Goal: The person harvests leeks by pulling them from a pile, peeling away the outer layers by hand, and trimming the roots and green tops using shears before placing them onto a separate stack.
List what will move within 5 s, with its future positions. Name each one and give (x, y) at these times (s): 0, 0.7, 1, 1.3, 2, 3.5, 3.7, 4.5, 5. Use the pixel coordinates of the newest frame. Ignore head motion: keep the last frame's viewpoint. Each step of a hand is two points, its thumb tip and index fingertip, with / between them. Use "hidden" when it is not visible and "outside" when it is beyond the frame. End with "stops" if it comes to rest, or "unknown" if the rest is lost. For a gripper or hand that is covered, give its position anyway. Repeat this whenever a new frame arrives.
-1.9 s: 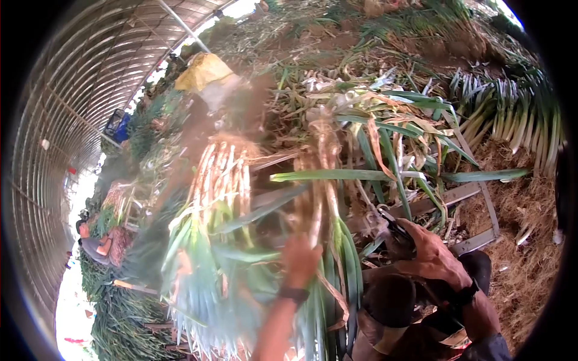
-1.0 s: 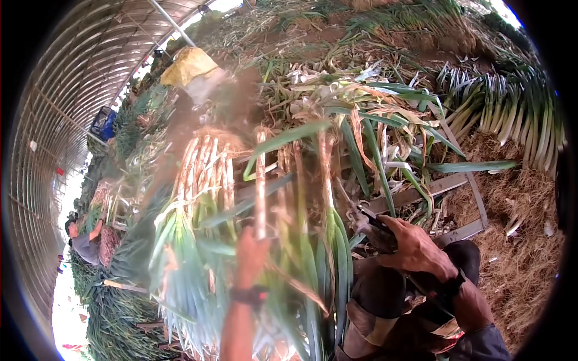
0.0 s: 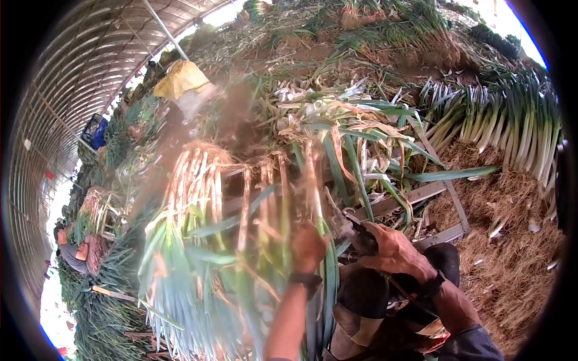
dark handheld trimming tool with hose: (359, 235) (382, 259) (378, 269) (373, 269) (372, 265) (351, 196) (351, 190) (391, 256) (353, 277)
leek with slender curved stalk: (319, 222) (334, 229) (334, 230) (334, 229) (336, 226) (336, 223) (337, 225) (336, 235) (335, 250)
leek with thick stalk: (311, 223) (308, 231) (307, 231) (307, 231) (307, 230) (304, 238) stops
left hand: (326, 235)/(310, 228) (324, 232)/(321, 232) (321, 230)/(320, 231) (321, 229)/(319, 231) (320, 232)/(319, 235) (327, 237)/(326, 231) (335, 237)/(329, 232) (341, 243)/(335, 241) (325, 273)/(324, 265)
right hand: (362, 264)/(363, 223) (387, 283)/(388, 258) (385, 294)/(386, 273) (381, 291)/(383, 271) (379, 290)/(382, 269) (359, 217)/(369, 198) (358, 205)/(368, 188) (399, 285)/(401, 250) (368, 298)/(367, 271)

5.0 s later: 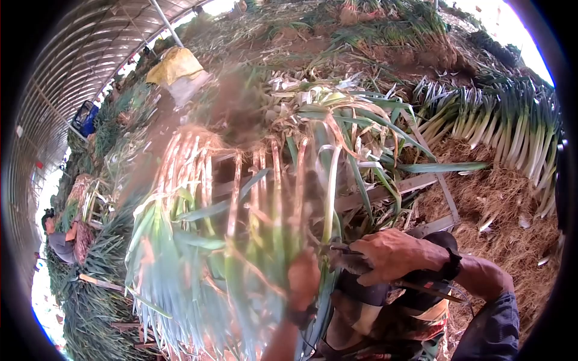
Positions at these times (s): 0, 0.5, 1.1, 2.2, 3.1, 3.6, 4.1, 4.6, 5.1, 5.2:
dark handheld trimming tool with hose: (349, 259) (340, 272) (329, 246) (323, 234) (314, 180) (352, 238) (354, 256) (348, 256) (346, 251) (345, 243)
leek with slender curved stalk: (327, 235) (319, 237) (327, 220) stops
left hand: (317, 258)/(316, 250) (322, 285)/(326, 274) (304, 260)/(295, 253) (311, 248)/(296, 240) (313, 242)/(295, 234) (310, 228)/(299, 218) (308, 238)/(295, 232) (298, 241)/(289, 232) (297, 243)/(291, 240) (297, 241)/(292, 239)
right hand: (364, 280)/(362, 253) (355, 286)/(353, 271) (341, 268)/(344, 244) (334, 255)/(328, 227) (320, 195)/(321, 177) (363, 261)/(360, 230) (371, 279)/(367, 248) (365, 281)/(362, 251) (362, 274)/(360, 246) (357, 266)/(358, 239)

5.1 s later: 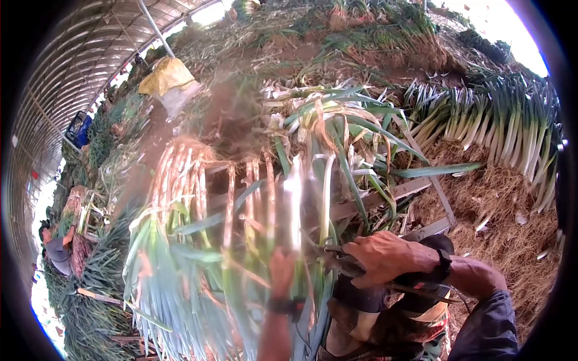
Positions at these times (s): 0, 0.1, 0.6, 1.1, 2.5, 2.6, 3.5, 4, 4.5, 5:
dark handheld trimming tool with hose: (343, 261) (342, 253) (336, 244) (343, 237) (341, 238) (341, 237) (347, 236) (333, 249) (313, 258) (307, 262)
leek with thick stalk: (295, 242) (295, 241) (294, 240) (301, 242) (307, 244) (308, 243) (306, 232) stops
left hand: (293, 253)/(288, 250) (294, 252)/(288, 249) (295, 253)/(294, 248) (306, 248)/(299, 252) (300, 254)/(294, 241) (301, 254)/(297, 242) (309, 243)/(303, 244) (294, 248)/(283, 240) (300, 265)/(292, 252) (280, 253)/(267, 244)
right hand: (359, 282)/(356, 255) (354, 275)/(354, 249) (347, 266)/(352, 241) (352, 258)/(356, 233) (353, 262)/(356, 233) (351, 259)/(355, 230) (354, 259)/(359, 230) (345, 261)/(336, 237) (329, 279)/(326, 253) (319, 275)/(317, 256)

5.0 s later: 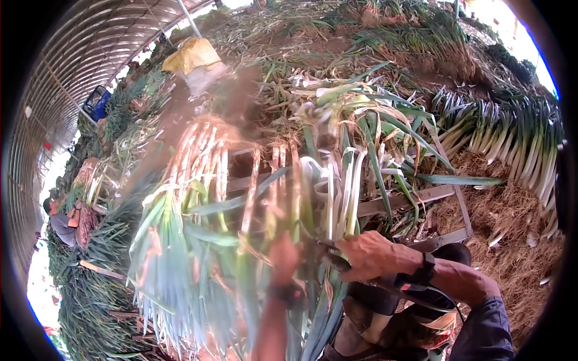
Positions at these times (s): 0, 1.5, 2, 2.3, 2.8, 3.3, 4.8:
dark handheld trimming tool with hose: (333, 256) (342, 236) (350, 266) (347, 258) (338, 228) (326, 200) (339, 240)
leek with thin stalk: (295, 226) (299, 220) (301, 224) (302, 222) (304, 220) (304, 216) (318, 216)
left hand: (301, 244)/(288, 234) (303, 240)/(294, 231) (298, 240)/(295, 231) (293, 240)/(292, 229) (298, 238)/(296, 230) (312, 239)/(302, 234) (312, 251)/(304, 239)
right hand: (344, 272)/(344, 251) (349, 239)/(338, 228) (356, 272)/(343, 260) (359, 275)/(350, 252) (352, 248)/(345, 221) (339, 219)/(336, 197) (353, 263)/(349, 233)

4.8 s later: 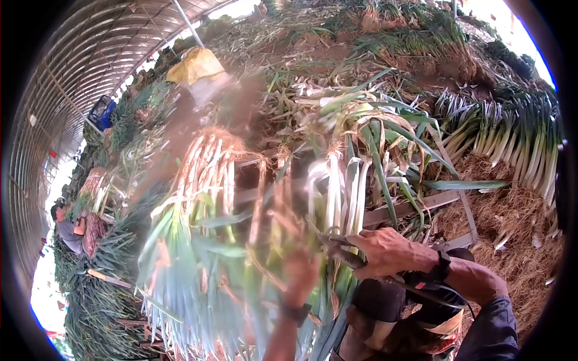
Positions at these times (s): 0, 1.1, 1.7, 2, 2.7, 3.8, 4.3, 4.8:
dark handheld trimming tool with hose: (344, 252) (325, 257) (321, 252) (318, 240) (310, 206) (339, 245) (324, 277) (319, 262)
leek with brownish stalk: (252, 244) (252, 244) (252, 244) (252, 244) (252, 244) (252, 244) (252, 244) (259, 233)
left hand: (319, 261)/(311, 249) (299, 258)/(290, 246) (305, 256)/(294, 248) (306, 257)/(295, 248) (307, 259)/(294, 249) (304, 255)/(292, 248) (280, 252)/(270, 251) (259, 213)/(256, 207)
right hand: (358, 274)/(354, 244) (338, 272)/(339, 251) (334, 268)/(335, 247) (328, 258)/(331, 238) (322, 222)/(323, 209) (352, 268)/(348, 239) (339, 294)/(338, 271) (332, 278)/(326, 257)

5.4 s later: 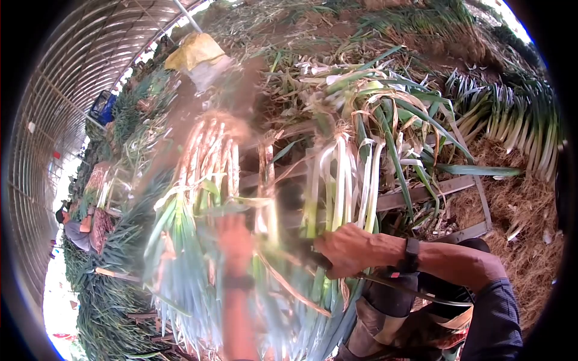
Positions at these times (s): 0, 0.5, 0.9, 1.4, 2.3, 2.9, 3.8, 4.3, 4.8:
dark handheld trimming tool with hose: (315, 255) (305, 227) (314, 228) (305, 210) (323, 239) (309, 201) (340, 258) (330, 235) (340, 255)
leek with dry outer leaf: (273, 230) (273, 228) (288, 241) (289, 243) (289, 242) (287, 236) (290, 249) (285, 247) (287, 238)
left hand: (239, 228)/(240, 219) (281, 236)/(267, 230) (291, 254)/(280, 243) (294, 257)/(280, 247) (293, 251)/(277, 238) (294, 245)/(284, 237) (295, 273)/(284, 262) (240, 229)/(231, 215) (295, 243)/(281, 235)
right hand: (330, 270)/(327, 254) (317, 250)/(325, 230) (327, 249)/(331, 230) (321, 220)/(310, 200) (335, 261)/(342, 239) (319, 217)/(312, 199) (356, 280)/(354, 251) (346, 259)/(342, 231) (356, 268)/(351, 247)

